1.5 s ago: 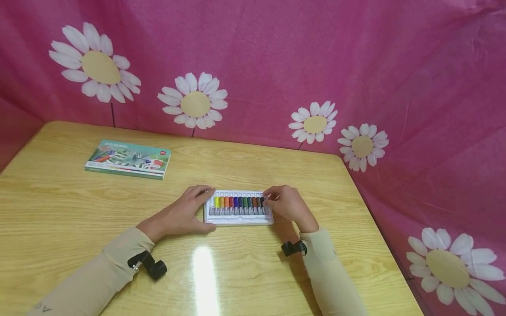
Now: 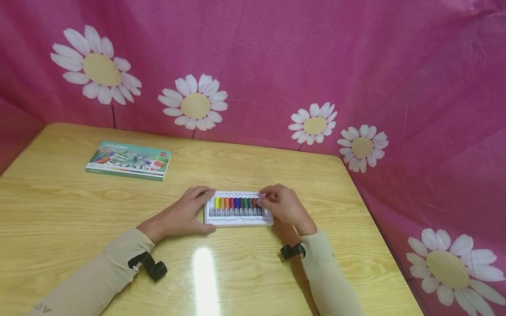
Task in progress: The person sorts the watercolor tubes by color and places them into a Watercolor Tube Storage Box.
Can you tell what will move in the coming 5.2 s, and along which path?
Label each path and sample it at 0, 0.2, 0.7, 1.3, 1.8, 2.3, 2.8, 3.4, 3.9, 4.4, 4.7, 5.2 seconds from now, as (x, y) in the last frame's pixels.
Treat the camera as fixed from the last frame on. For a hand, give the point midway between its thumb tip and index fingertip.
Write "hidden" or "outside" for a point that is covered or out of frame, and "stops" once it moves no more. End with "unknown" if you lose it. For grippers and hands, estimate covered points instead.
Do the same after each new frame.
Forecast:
green illustrated watercolor box sleeve: (129, 161) (129, 161) (129, 161) (129, 161) (129, 161) (129, 161) (129, 161) (131, 162) (134, 168) (140, 172) (148, 177) (154, 182)
left hand: (222, 206) (222, 206) (221, 206) (221, 205) (205, 185) (165, 162) (134, 158) (137, 167) (140, 170) (147, 175) (156, 175) (163, 181)
right hand: (260, 197) (256, 200) (251, 209) stops

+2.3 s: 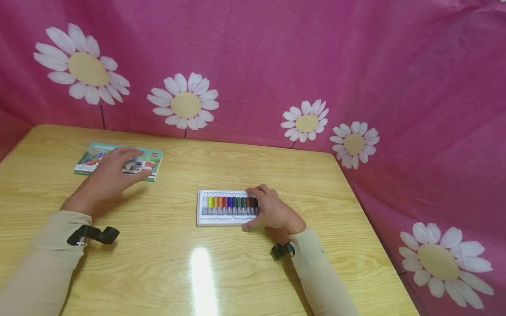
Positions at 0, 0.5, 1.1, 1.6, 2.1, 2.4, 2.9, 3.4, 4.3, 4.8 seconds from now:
green illustrated watercolor box sleeve: (119, 162) (119, 162) (121, 163) (124, 169) (130, 173) (138, 178) (145, 183) (153, 186) (161, 193) (164, 195)
left hand: (156, 162) (124, 158) (128, 167) (130, 171) (137, 176) (147, 176) (154, 181) (164, 184) (171, 191) (172, 192)

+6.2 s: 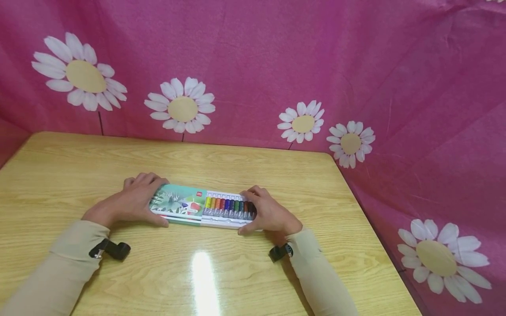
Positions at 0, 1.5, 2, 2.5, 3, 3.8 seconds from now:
white tray of watercolor tubes: (225, 209) (219, 215) (217, 216) (213, 218) hidden hidden
green illustrated watercolor box sleeve: (172, 204) (197, 212) (199, 214) (202, 215) (204, 216) (208, 218)
black watercolor tube: (251, 208) (244, 214) (240, 215) (236, 216) hidden hidden
left hand: (177, 200) (200, 209) (203, 211) (205, 212) (207, 213) (211, 214)
right hand: (242, 210) (232, 216) (231, 216) (227, 217) (225, 219) (224, 220)

